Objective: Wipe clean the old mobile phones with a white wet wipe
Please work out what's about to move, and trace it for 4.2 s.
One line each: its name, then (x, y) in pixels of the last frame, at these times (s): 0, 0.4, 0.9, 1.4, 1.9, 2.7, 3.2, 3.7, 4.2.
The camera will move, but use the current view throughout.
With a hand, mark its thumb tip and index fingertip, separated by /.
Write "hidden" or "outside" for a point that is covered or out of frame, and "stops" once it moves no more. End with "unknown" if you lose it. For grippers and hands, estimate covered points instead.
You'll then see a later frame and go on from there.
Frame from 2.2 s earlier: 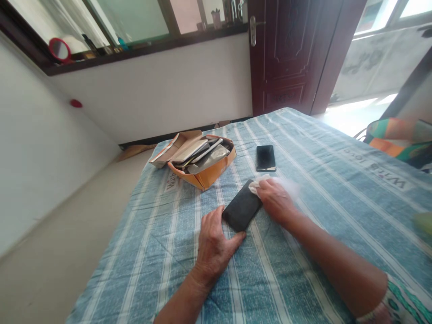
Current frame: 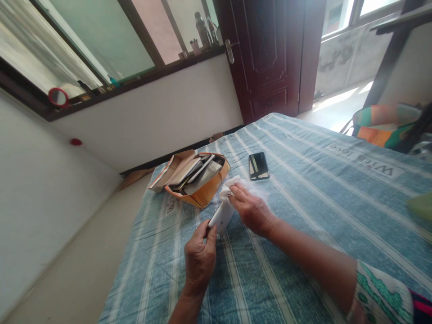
white smartphone with black screen: (222, 216) (227, 213) (237, 217) (231, 226) (237, 220) (241, 214) (238, 213) (235, 220) (232, 221)
white wet wipe: (234, 189) (242, 191) (253, 185) (241, 198) (243, 188) (239, 208) (234, 221) (238, 212) (238, 216)
left hand: (215, 227)/(215, 222) (217, 230)/(216, 225) (223, 236)/(225, 230) (226, 237)/(228, 228) (228, 236)/(230, 229) (236, 237)/(236, 231) (232, 238)/(234, 233) (229, 244)/(231, 237) (225, 244)/(228, 241)
right hand: (235, 202)/(226, 198) (248, 194)/(236, 192) (258, 190)/(250, 188) (240, 210)/(235, 205) (248, 195)/(241, 188) (243, 219)/(237, 217) (237, 230)/(228, 223) (244, 217)/(232, 210) (242, 223)/(232, 216)

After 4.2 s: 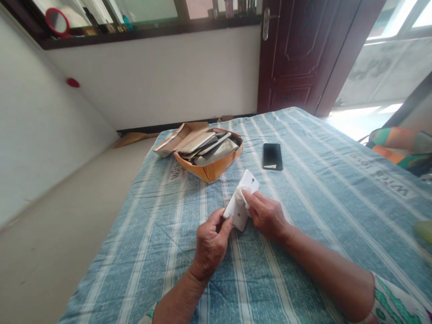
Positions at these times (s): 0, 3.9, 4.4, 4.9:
white wet wipe: (244, 197) (252, 210) stops
yellow spray bottle with orange top: (424, 231) hidden outside outside
left hand: (231, 219)/(232, 217) (228, 213)/(223, 210) (228, 213)/(224, 211) (229, 215)/(226, 213)

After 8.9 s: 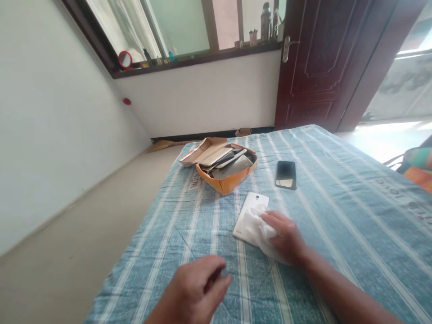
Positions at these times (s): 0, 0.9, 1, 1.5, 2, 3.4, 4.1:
white wet wipe: (262, 230) (256, 211) (256, 207) (272, 194) (262, 202) (258, 205) (265, 214)
right hand: (268, 226)/(258, 224) (259, 224)/(245, 217) (262, 217)/(249, 212) (276, 194)/(269, 191) (263, 203)/(260, 207) (255, 210)/(256, 214) (271, 217)/(267, 222)

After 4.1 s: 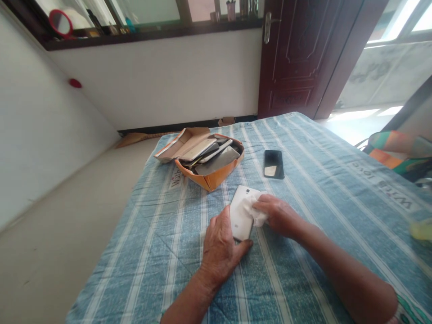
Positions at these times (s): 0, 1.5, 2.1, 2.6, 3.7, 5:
white wet wipe: (257, 209) (257, 235) (253, 232) (271, 247) (239, 229) (244, 220)
left hand: (244, 239)/(231, 205) (234, 238)/(235, 211) (234, 238)/(235, 212) (234, 240)/(235, 212) (225, 244)/(229, 208) (242, 237)/(228, 201)
right hand: (262, 211)/(258, 217) (247, 254)/(241, 253) (247, 257)/(236, 250) (273, 245)/(261, 235) (232, 245)/(219, 241) (244, 228)/(233, 225)

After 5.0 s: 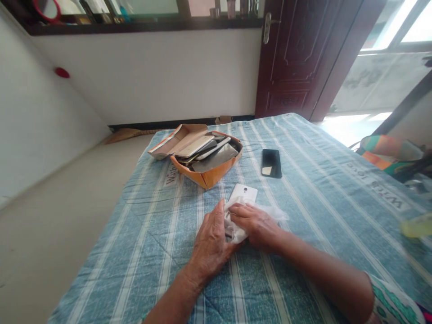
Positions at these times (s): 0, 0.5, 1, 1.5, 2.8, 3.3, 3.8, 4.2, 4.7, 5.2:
white wet wipe: (241, 219) (250, 210) (236, 192) (236, 194) (244, 224) (252, 201) (262, 197) (261, 202) (239, 222) (262, 200)
left hand: (239, 236)/(225, 199) (238, 239)/(226, 200) (237, 238)/(226, 200) (238, 239)/(222, 199) (235, 237)/(223, 198) (244, 241)/(227, 199) (240, 235)/(231, 201) (235, 233)/(234, 217) (236, 236)/(235, 240) (234, 237)/(238, 237)
right hand: (241, 227)/(229, 224) (256, 214)/(241, 203) (238, 200)/(231, 202) (240, 198)/(231, 198) (251, 235)/(235, 222) (259, 210)/(246, 199) (261, 198)/(252, 193) (261, 200)/(251, 194) (244, 232)/(231, 221) (261, 193)/(251, 186)

